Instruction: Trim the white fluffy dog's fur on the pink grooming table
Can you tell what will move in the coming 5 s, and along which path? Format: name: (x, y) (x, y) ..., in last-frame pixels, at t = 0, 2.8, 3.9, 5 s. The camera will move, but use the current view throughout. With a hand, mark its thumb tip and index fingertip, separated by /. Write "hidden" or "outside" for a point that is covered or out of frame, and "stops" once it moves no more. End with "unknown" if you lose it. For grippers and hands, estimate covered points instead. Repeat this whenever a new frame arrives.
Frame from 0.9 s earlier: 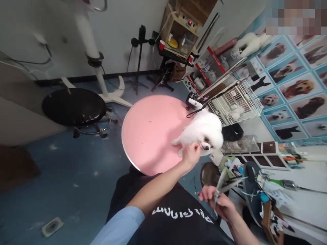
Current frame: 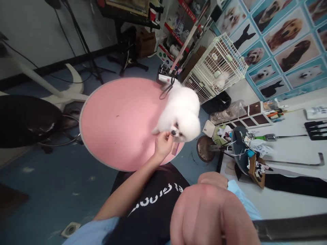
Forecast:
white fluffy dog: (180, 112) (173, 116) stops
metal grooming scissors: (286, 229) hidden (178, 101) (176, 104)
left hand: (172, 135)/(172, 137) (177, 133)/(180, 134) stops

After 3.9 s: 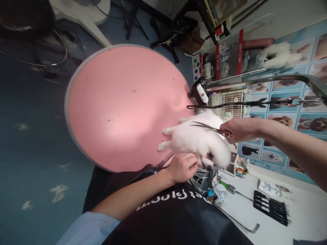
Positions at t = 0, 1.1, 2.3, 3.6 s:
metal grooming scissors: (213, 129) (209, 130) (210, 120) (200, 132)
left hand: (196, 163)/(196, 167) (196, 163)/(197, 166) (201, 165)/(199, 167) (206, 155)/(206, 157)
right hand: (232, 139)/(229, 137) (225, 138)/(226, 137) (226, 126)/(224, 127) (223, 133)/(220, 137)

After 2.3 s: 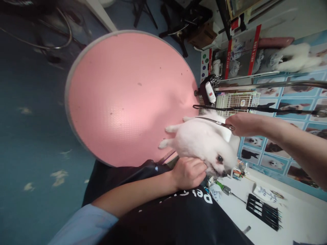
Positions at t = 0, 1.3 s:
metal grooming scissors: (217, 122) (206, 135)
left hand: (205, 170)/(202, 171) (210, 159)/(210, 161)
right hand: (235, 131)/(232, 132) (232, 139)/(229, 143)

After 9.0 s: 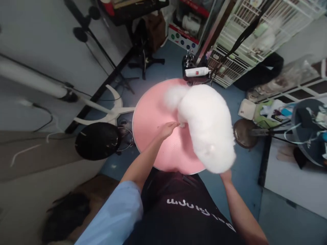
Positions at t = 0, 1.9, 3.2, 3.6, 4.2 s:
white fluffy dog: (204, 124) hidden hidden hidden (212, 123)
metal grooming scissors: hidden (182, 168) (192, 172) (176, 176) (211, 185)
purple grooming comb: hidden (179, 147) (187, 150) (174, 154) (178, 151)
right hand: (218, 162)/(215, 162) (175, 158)/(173, 160) (181, 162)/(179, 165) (175, 175)/(176, 172) (209, 189)/(209, 195)

